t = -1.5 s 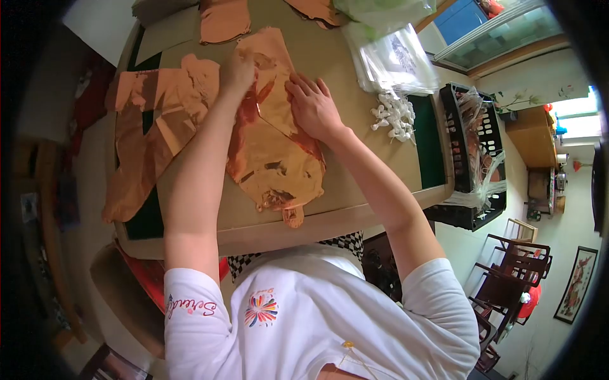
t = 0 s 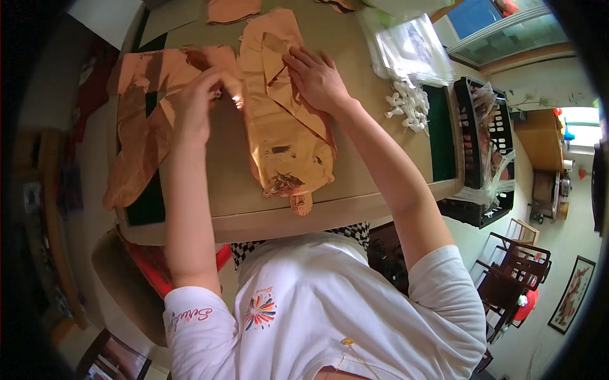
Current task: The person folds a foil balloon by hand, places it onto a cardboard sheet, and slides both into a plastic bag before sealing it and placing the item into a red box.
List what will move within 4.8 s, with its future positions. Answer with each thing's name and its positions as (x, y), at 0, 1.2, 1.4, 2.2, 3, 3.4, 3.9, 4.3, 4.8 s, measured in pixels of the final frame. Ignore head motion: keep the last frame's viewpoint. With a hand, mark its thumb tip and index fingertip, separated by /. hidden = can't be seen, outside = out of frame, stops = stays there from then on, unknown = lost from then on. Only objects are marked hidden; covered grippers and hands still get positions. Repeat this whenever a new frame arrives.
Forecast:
left hand: (216, 72)/(220, 69) (280, 84)/(265, 61) (280, 84)/(265, 59) (269, 82)/(256, 61) (262, 142)/(262, 111) (257, 108)/(253, 82) (260, 102)/(256, 78) (269, 171)/(271, 135) (261, 152)/(262, 126)

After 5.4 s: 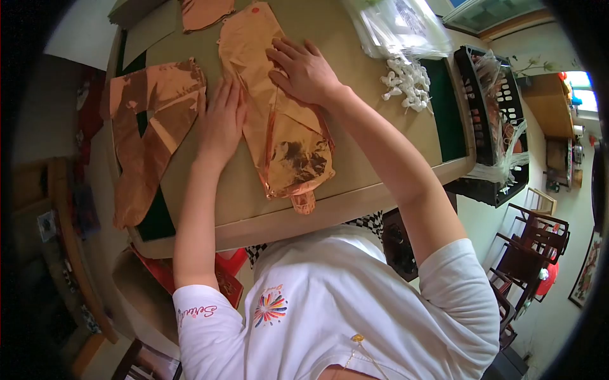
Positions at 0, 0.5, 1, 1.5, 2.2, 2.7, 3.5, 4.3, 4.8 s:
rose-gold foil balloon: (277, 106) (276, 105) (277, 102) (279, 105) (269, 127) (273, 107) (258, 60) stops
grey cardboard sheet with hang slot: (152, 30) (152, 30) (152, 30) (152, 30) (144, 34) (126, 41) (271, 113) (280, 118) (277, 118)
left hand: (241, 104)/(236, 78) (256, 139)/(252, 108) (260, 90)/(255, 68) (263, 95)/(255, 72) (257, 97)/(252, 74) (251, 90)/(248, 76) (255, 135)/(251, 114) (265, 135)/(261, 110) (265, 136)/(260, 110)
right hand: (273, 72)/(272, 51) (273, 73)/(272, 50) (273, 56)/(271, 39) (169, 39)/(166, 26) (141, 55)/(144, 50) (134, 34)/(121, 35) (290, 158)/(272, 134) (286, 50)/(294, 40) (273, 27)/(274, 27)

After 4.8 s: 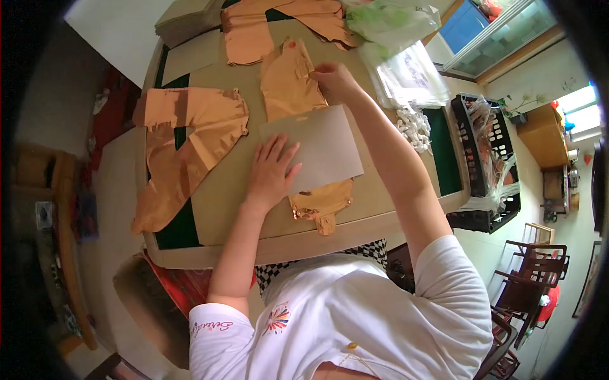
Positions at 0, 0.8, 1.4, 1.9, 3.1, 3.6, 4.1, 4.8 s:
rose-gold foil balloon: (294, 103) (313, 160) (312, 162) (311, 162) (318, 161) (316, 164) (319, 157) (315, 130)
grey cardboard sheet with hang slot: (312, 150) (354, 164) (341, 122) (341, 122) (341, 122) (341, 122) (349, 143) (357, 129)
left hand: (297, 166)/(295, 144) (292, 166)/(289, 144) (277, 156)/(275, 131) (269, 144)/(267, 124) (297, 138)/(292, 116) (297, 139)/(292, 117) (298, 138)/(292, 117) (293, 113)/(286, 94)
right hand: (310, 75)/(310, 75) (301, 135)/(290, 122) (308, 150)/(295, 132) (318, 167)/(305, 150) (357, 191)/(348, 175) (301, 135)/(293, 115) (345, 110)/(339, 98) (344, 103)/(349, 99)

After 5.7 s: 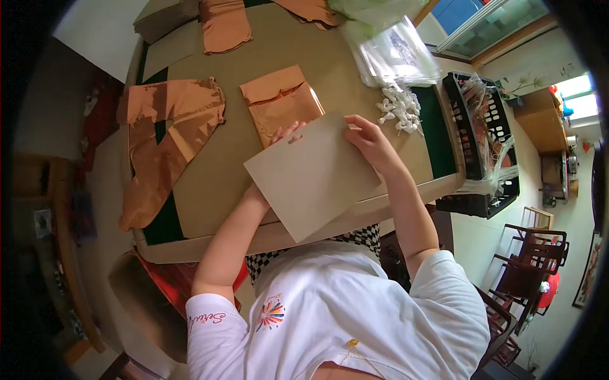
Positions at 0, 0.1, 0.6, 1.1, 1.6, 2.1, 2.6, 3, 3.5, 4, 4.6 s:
grey cardboard sheet with hang slot: (312, 175) (311, 174) (303, 173) (303, 170) (311, 168) (311, 166) (312, 162) (308, 160) stops
left hand: (306, 162)/(314, 137) (305, 164)/(312, 140) (298, 158)/(303, 140) (266, 124)/(271, 103) (312, 142)/(312, 116) (315, 141)/(312, 113) (313, 141)/(311, 111) (298, 133)/(306, 111) (268, 58)/(257, 65) (269, 110)/(267, 110) (265, 119)/(265, 114)
right hand: (344, 134)/(338, 123) (343, 134)/(338, 119) (317, 146)/(310, 126) (319, 146)/(314, 126) (340, 141)/(347, 120) (341, 125)/(349, 126) (343, 121)/(345, 112) (309, 152)/(307, 130) (310, 151)/(308, 130) (310, 151)/(308, 130) (304, 151)/(304, 128)

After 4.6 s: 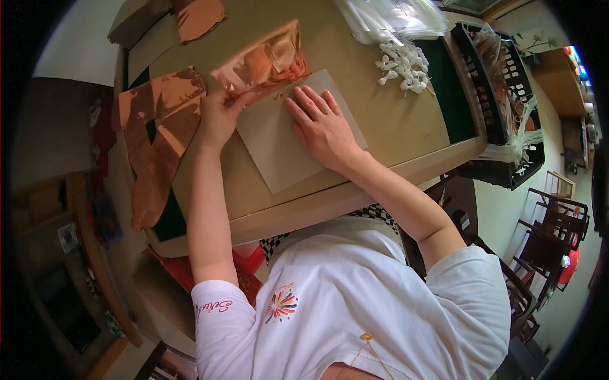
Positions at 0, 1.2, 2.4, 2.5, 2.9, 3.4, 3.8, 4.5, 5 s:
rose-gold foil balloon: (265, 68) (289, 128) hidden hidden (297, 124) (296, 121) (290, 125) (297, 119) (294, 119)
grey cardboard sheet with hang slot: (295, 133) (295, 133) (331, 150) (329, 150) (307, 167) (307, 167) (307, 167) (307, 167) (334, 149)
left hand: (247, 98)/(247, 93) (247, 122)/(242, 99) unknown
right hand: (296, 126)/(291, 101) (301, 110)/(290, 92) (333, 76)/(330, 67) (330, 72)/(329, 66) (295, 91)/(289, 72) (301, 118)/(295, 89) (288, 120)/(277, 95) (355, 156)/(344, 128) (314, 72)/(312, 65)

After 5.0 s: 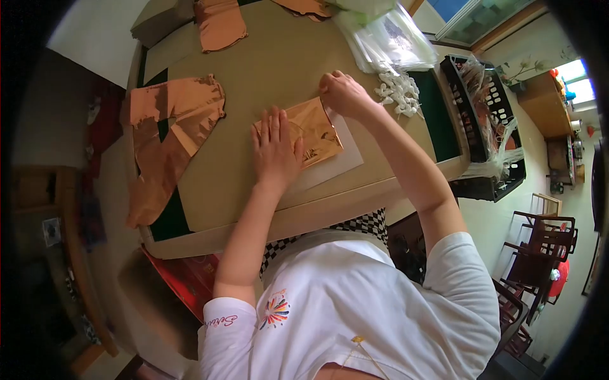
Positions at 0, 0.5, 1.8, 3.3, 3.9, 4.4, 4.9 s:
rose-gold foil balloon: (303, 133) hidden (302, 137) (292, 144) (291, 141) (287, 143) (290, 148)
grey cardboard sheet with hang slot: (339, 159) (383, 117) (339, 135) (268, 174) stops
right hand: (323, 94)/(321, 88) (397, 69)/(390, 66) (318, 91)/(314, 83) (300, 133)/(288, 113) (299, 134)/(292, 112) (293, 139)/(281, 119) (291, 139)/(278, 117)

